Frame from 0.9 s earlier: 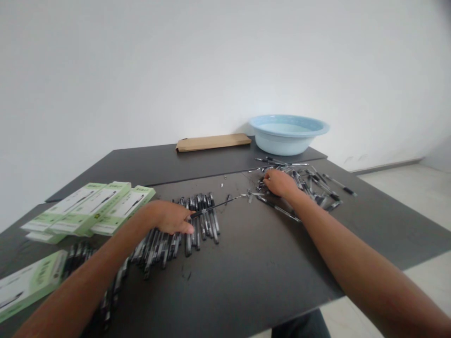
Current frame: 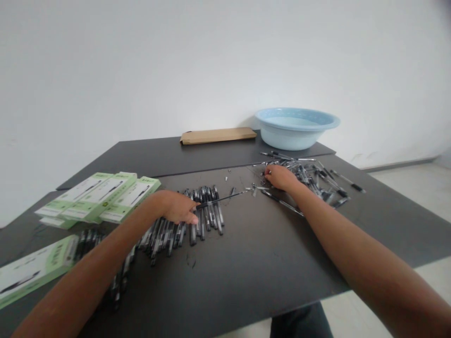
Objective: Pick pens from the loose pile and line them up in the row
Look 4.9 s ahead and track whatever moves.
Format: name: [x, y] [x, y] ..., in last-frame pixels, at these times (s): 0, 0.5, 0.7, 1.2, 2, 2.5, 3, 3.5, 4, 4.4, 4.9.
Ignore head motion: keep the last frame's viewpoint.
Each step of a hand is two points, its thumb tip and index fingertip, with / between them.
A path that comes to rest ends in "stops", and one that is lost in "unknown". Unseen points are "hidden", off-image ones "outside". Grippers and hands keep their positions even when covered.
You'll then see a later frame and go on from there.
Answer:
small silver pen tip: hidden hidden hidden [251, 170] [237, 193] [226, 201] [225, 198] [221, 201] [217, 204] stops
left hand: [195, 221]/[187, 223] [195, 222]/[187, 224] [196, 222]/[188, 225] [195, 221]/[188, 227] [195, 221]/[187, 227] [196, 222]/[191, 224] [195, 222]/[193, 220] [195, 223]/[196, 218] [198, 224]/[200, 211] stops
right hand: [268, 176]/[266, 176] [268, 173]/[269, 175] [268, 169]/[268, 170] [253, 173]/[253, 173] [240, 194]/[237, 192] [231, 202]/[226, 199] [229, 199]/[228, 200] [225, 202]/[224, 203] [223, 204]/[221, 205] stops

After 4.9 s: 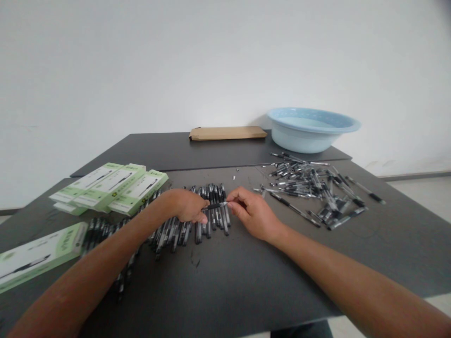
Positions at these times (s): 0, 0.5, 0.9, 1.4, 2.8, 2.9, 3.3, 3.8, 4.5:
right hand: [230, 205]/[228, 204] [230, 209]/[228, 207] [229, 209]/[228, 208] [231, 214]/[229, 204] [231, 216]/[231, 212] [231, 217]/[231, 212] [229, 214]/[230, 213] [232, 217]/[227, 210] [231, 218]/[227, 209]

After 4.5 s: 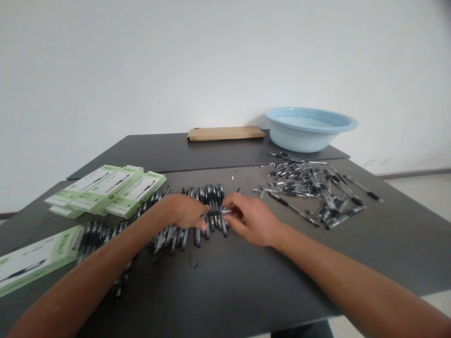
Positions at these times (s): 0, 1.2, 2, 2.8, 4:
right hand: [229, 219]/[225, 211] [226, 219]/[226, 218] [225, 217]/[226, 217] [223, 216]/[225, 218] [275, 166]/[274, 162]

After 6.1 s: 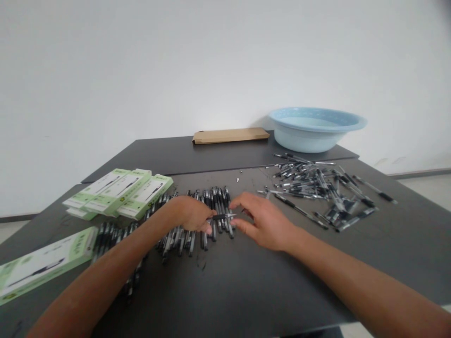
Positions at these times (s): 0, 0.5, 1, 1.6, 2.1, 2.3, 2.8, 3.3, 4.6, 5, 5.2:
right hand: [234, 222]/[230, 211] [227, 224]/[233, 221] [228, 220]/[231, 219] [234, 221]/[233, 208] [245, 214]/[239, 203] [243, 217]/[245, 211] [238, 220]/[241, 215] [232, 222]/[229, 217] stops

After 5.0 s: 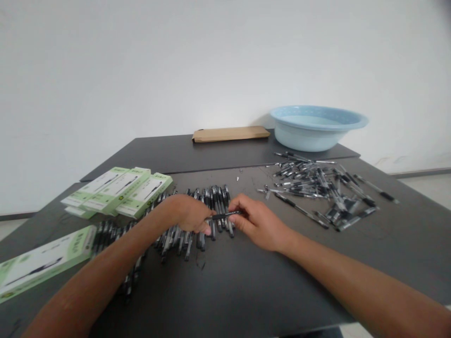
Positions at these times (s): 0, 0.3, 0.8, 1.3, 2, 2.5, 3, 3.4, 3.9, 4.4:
clear pen with black grip: [216, 217] [216, 217] [216, 216] [216, 216] [213, 219] [213, 220] [214, 223] [214, 216] [222, 212] [244, 193]
clear pen cap with black clip: [235, 213] [234, 213] [232, 214] [230, 214] [229, 218] [228, 219] [229, 224] [232, 214] [242, 207] [264, 180]
left hand: [208, 233]/[213, 225] [208, 233]/[213, 225] [207, 232]/[213, 222] [206, 230]/[210, 220] [203, 228]/[210, 217] [203, 226]/[209, 218] [206, 228]/[213, 216] [207, 228]/[215, 214] [216, 229]/[219, 203] [219, 234]/[219, 198]
right hand: [232, 220]/[231, 214] [232, 221]/[230, 214] [230, 220]/[228, 219] [228, 220]/[228, 220] [227, 224]/[227, 223] [227, 227]/[227, 225] [227, 232]/[227, 228] [228, 232]/[224, 207] [233, 214]/[232, 211] [267, 177]/[264, 178]

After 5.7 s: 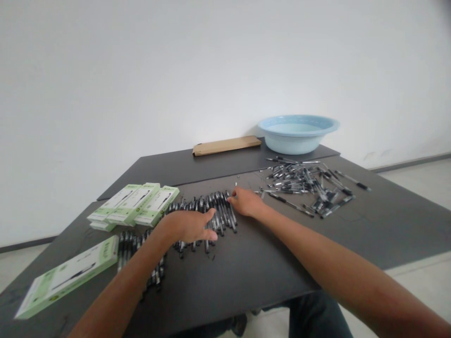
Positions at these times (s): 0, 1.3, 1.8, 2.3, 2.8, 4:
clear pen with black grip: [232, 212] [223, 217] [225, 213] [225, 207] stops
right hand: [229, 199]/[235, 196] [220, 209]/[221, 203] [222, 208]/[224, 203] [275, 177]/[275, 179] [281, 192]/[278, 190] [280, 167]/[275, 168]

